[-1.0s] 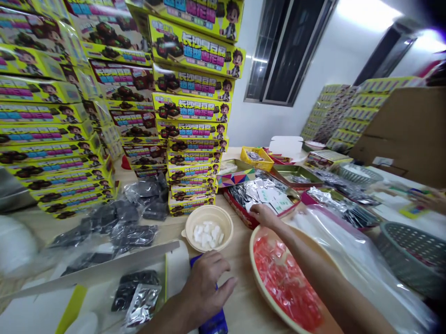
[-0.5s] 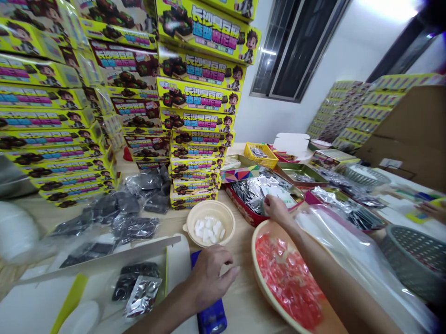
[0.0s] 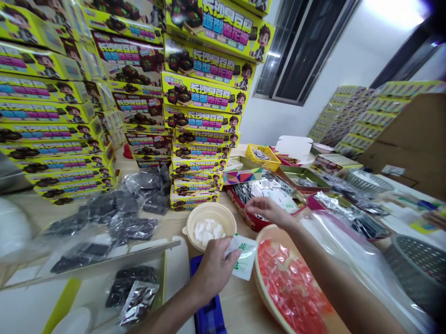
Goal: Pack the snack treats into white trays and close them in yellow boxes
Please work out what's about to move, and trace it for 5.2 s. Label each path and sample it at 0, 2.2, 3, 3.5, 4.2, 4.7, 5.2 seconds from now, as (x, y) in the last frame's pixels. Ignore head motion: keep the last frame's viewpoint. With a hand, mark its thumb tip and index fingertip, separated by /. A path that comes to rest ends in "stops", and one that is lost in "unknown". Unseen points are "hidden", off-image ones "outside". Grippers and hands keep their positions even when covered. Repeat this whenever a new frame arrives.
yellow snack box: (111, 292) (111, 292) (111, 292) (111, 292) (111, 292) (111, 292) (115, 312)
white sachet with green print: (242, 256) outside outside (121, 323) stops
red sauce packet: hidden (274, 271) (104, 329) hidden hidden hidden hidden
small white packet: hidden hidden (210, 229) (217, 226) (73, 328) outside outside
left hand: (240, 249)/(241, 257) outside outside/(23, 321) outside outside/(31, 333) outside/(12, 326) (23, 314)/(52, 287)
right hand: (249, 211)/(249, 212) (278, 275)/(283, 284) (208, 238)/(208, 236) (211, 234)/(214, 231) outside (203, 247)/(212, 230) (151, 274)/(146, 272)

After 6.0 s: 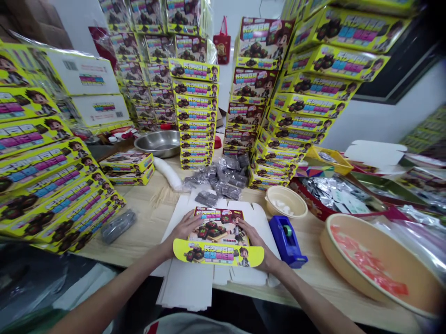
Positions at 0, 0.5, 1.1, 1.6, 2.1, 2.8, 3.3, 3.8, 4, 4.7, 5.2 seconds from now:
yellow snack box: (219, 237) (220, 217) (220, 217) (219, 218) (218, 219) (226, 215) (253, 225) (252, 225) (252, 227) (253, 221) (257, 226)
left hand: (200, 239)/(205, 220) (205, 211)/(202, 207) (206, 211)/(201, 208) (193, 205)/(189, 189) (189, 202)/(194, 207) (215, 223)/(231, 214) (251, 229)/(263, 219) (252, 231)/(256, 220) (253, 233)/(256, 221) (263, 227)/(254, 213) (255, 228)/(259, 220)
right hand: (240, 258)/(240, 224) (250, 212)/(248, 200) (247, 205)/(250, 203) (240, 218)/(241, 210) (240, 221)/(241, 212) (238, 231)/(240, 201) (301, 253)/(297, 253) (307, 269)/(306, 273) (310, 268)/(306, 269) (272, 241)/(267, 239) (307, 254)/(304, 254)

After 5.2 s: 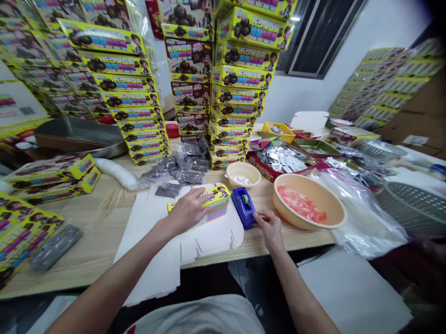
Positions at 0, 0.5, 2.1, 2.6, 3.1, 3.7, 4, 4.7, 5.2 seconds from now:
yellow snack box: (208, 203) (201, 209) (135, 129) outside (91, 16) stops
left hand: (206, 206)/(211, 197) (179, 212)/(181, 203) unknown

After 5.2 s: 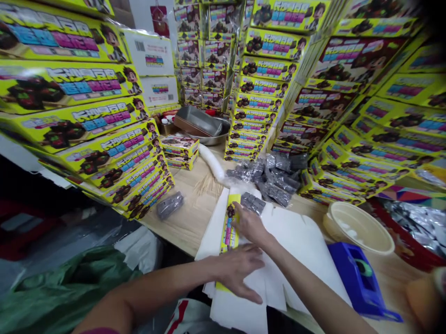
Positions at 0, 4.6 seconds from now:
yellow box blank with white inside: (261, 255) (275, 250)
left hand: (262, 308)/(265, 271) (281, 300)/(277, 249)

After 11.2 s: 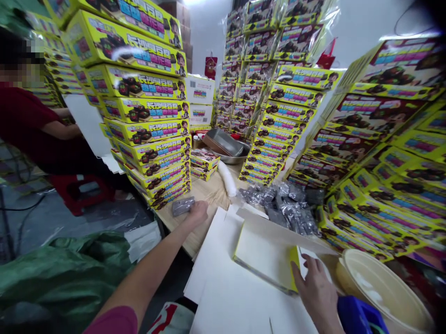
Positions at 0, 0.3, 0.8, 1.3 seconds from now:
dark snack in clear wrapper: (183, 206) (183, 206) (187, 202) (206, 222)
wooden toothpicks: (210, 201) (224, 216) (252, 245) hidden
left hand: (212, 212)/(207, 210) (191, 232)/(193, 233) (186, 212)/(191, 205) (203, 220)/(203, 213)
right hand: (293, 264)/(297, 258) (229, 250)/(222, 241) (260, 253)/(256, 256) (230, 247)/(236, 229)

